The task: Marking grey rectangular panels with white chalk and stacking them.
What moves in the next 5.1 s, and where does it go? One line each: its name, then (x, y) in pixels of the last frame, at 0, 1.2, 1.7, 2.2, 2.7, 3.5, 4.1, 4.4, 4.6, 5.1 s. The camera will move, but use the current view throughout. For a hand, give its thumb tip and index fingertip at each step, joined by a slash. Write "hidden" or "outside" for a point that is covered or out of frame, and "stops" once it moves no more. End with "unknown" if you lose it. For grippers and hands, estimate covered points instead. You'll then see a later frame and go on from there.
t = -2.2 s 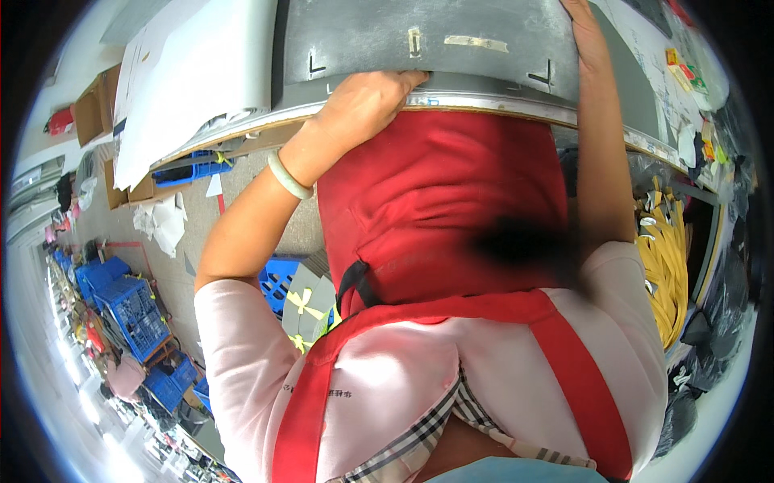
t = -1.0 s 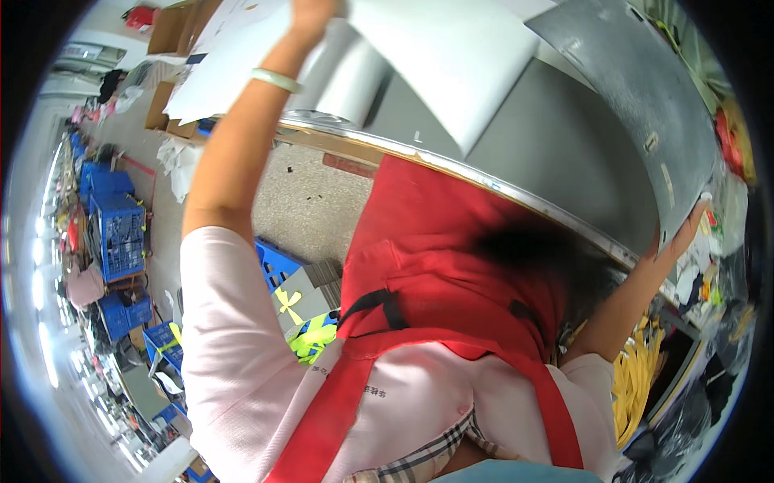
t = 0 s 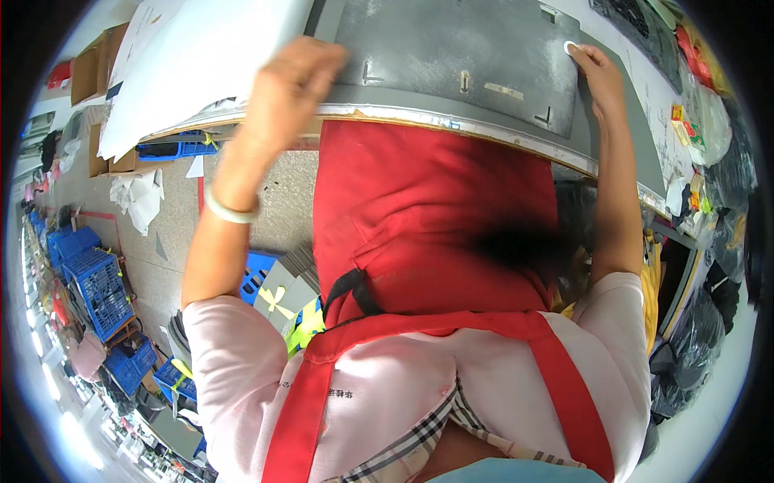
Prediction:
dark grey marking template with slots: (460, 46) (446, 53) (441, 58) (443, 56) (444, 55) (445, 62) (442, 52) stops
white tailor's chalk: (570, 47) (558, 47) (553, 48) (548, 50) (555, 52) (567, 57) (529, 120) (543, 115) (543, 118) (539, 19)
left hand: (337, 69)/(340, 55) (369, 105)/(364, 88) (368, 106)/(360, 94) (364, 105)/(358, 94) (364, 104)/(358, 94) (490, 81)/(491, 72) (483, 77)/(489, 60) stops

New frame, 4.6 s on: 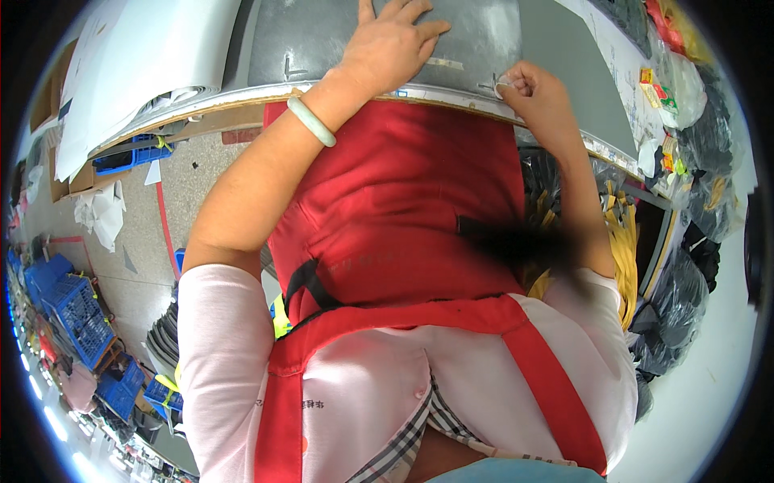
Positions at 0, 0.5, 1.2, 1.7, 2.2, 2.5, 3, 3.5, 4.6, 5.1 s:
white tailor's chalk: (502, 83) outside outside outside outside outside (315, 19) (305, 78) (515, 7) (540, 9)
left hand: (434, 41)/(440, 23) (433, 47)/(444, 28) (433, 46)/(444, 28) (441, 50)/(448, 30) (444, 51)/(450, 27) (450, 49)/(449, 31) (449, 50)/(449, 26) (453, 61)/(456, 28) (443, 41)/(447, 23) (437, 39)/(442, 20)
right hand: (502, 80)/(506, 74) outside outside outside outside outside (311, 9)/(322, 10) (301, 66)/(307, 60) (512, 6)/(517, 8) (540, 7)/(539, 8)

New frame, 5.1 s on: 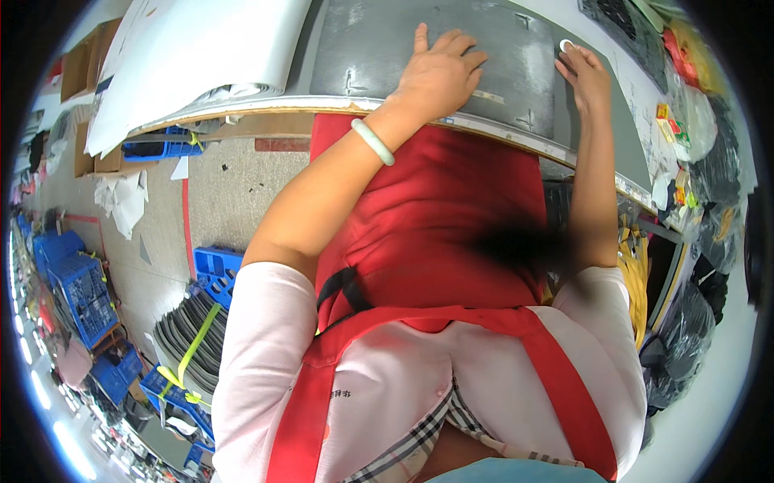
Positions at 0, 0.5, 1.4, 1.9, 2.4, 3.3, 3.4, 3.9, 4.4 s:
dark grey marking template with slots: (438, 54) (453, 33) (461, 23) (482, 44) (519, 57) (438, 46) (439, 48) (436, 58) (436, 58)
white tailor's chalk: (566, 46) (580, 34) (589, 38) (599, 82) (614, 105) (540, 42) (543, 46) (543, 54) (536, 54)
grey panel with white back: (568, 115) (568, 115) (455, 91) (622, 50) (234, 23) (208, 42) stops
left hand: (477, 71)/(482, 53) (461, 134)/(476, 117) (554, 121)/(569, 117) (531, 20)/(542, 15) (85, 59)/(84, 64) (364, 89)/(360, 72) (364, 95)/(358, 77) (361, 101)/(355, 87) (357, 99)/(351, 87)
right hand: (566, 44)/(566, 45) (599, 47)/(584, 33) (594, 42)/(575, 26) (597, 85)/(586, 73) (604, 96)/(583, 85) (541, 42)/(542, 47) (543, 47)/(544, 51) (543, 55)/(545, 60) (540, 55)/(545, 64)

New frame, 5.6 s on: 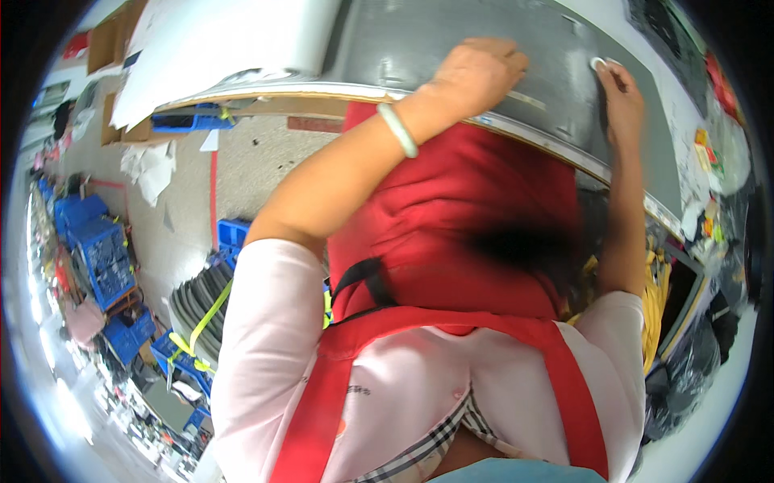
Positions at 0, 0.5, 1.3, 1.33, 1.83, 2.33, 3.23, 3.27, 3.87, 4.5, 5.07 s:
white tailor's chalk: (597, 64) (557, 125) (588, 87) (586, 78) (568, 18) (573, 19) outside outside outside (399, 64) (391, 71)
left hand: (519, 77)/(516, 69) (512, 70)/(518, 53) stops
right hand: (592, 66)/(592, 67) (562, 127)/(562, 121) (586, 89)/(587, 83) (584, 80)/(586, 74) (567, 17)/(571, 16) (568, 19)/(573, 21) outside outside outside (393, 61)/(400, 59) (394, 68)/(402, 63)

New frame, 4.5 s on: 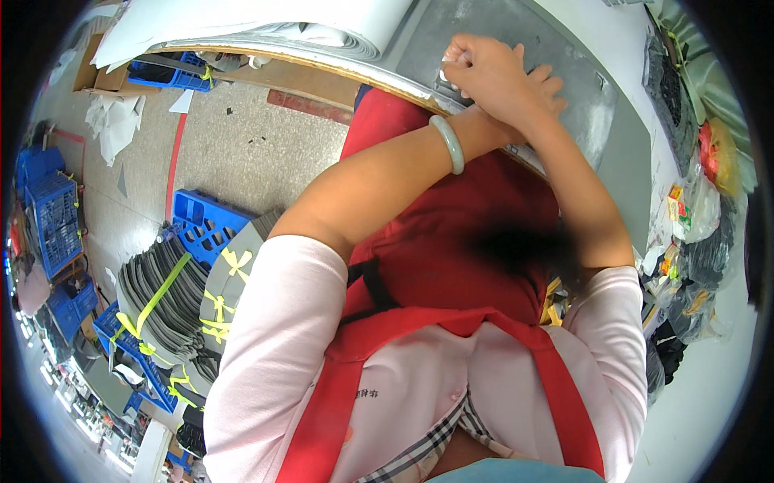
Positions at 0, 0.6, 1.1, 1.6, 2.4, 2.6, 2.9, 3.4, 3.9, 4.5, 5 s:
dark grey marking template with slots: (514, 69) (514, 69) (514, 69) (510, 78) (560, 95) (551, 89) (539, 85) (537, 87) (544, 93) (528, 89) (526, 89)
white tailor's chalk: (445, 71) (440, 76) (604, 98) (598, 101) (668, 131) (664, 130) (654, 122) hidden hidden hidden hidden
grey panel with white back: (631, 151) (631, 151) (631, 151) (631, 151) (495, 125) (495, 123) (492, 122) (368, 57) (367, 53) hidden hidden
left hand: (548, 128)/(558, 104) (547, 118)/(560, 99) (552, 115)/(560, 101) (549, 110)/(561, 98) (499, 126)/(493, 114) (497, 122)/(493, 111) (490, 120)/(486, 111) (496, 125)/(490, 105) (497, 121)/(493, 102) (491, 108)/(498, 98) (487, 118)/(489, 109)
right hand: (442, 67)/(447, 66) (446, 76)/(451, 72) (603, 94)/(603, 94) (600, 104)/(596, 100) (679, 151)/(680, 148) (667, 133)/(660, 120) (656, 124)/(647, 109) (653, 127)/(646, 112) (660, 142)/(660, 132) (642, 119)/(635, 108) (641, 122)/(635, 110)

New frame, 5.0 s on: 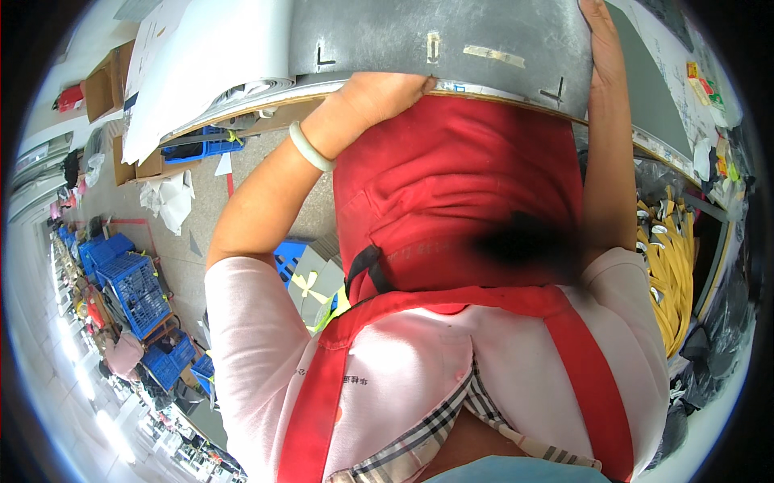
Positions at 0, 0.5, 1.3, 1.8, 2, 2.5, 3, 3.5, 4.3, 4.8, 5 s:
dark grey marking template with slots: (441, 29) (480, 7) outside outside (463, 18) (447, 21) (445, 29) (447, 31) (445, 26) (439, 37) (446, 29)
white tailor's chalk: hidden (612, 8) (661, 44) (588, 1) (567, 3) (560, 5) stops
grey panel with white back: hidden (418, 62) outside (187, 74) (222, 47) stops
left hand: (428, 74)/(427, 65) (530, 87)/(535, 80) outside (132, 150)/(125, 168) (170, 72)/(159, 71) (375, 78)/(362, 57) (372, 82)/(361, 70) (373, 80)/(364, 71) (403, 68)/(396, 56) (491, 48)/(488, 42) (496, 49)/(497, 42)
right hand: outside (621, 8)/outside (660, 47)/(639, 31) (584, 3)/outside (571, 1)/(569, 3) (560, 6)/(564, 11) (560, 10)/(564, 18) (558, 10)/(563, 17) (557, 9)/(563, 10) (555, 7)/(562, 11) (561, 8)/(566, 6)

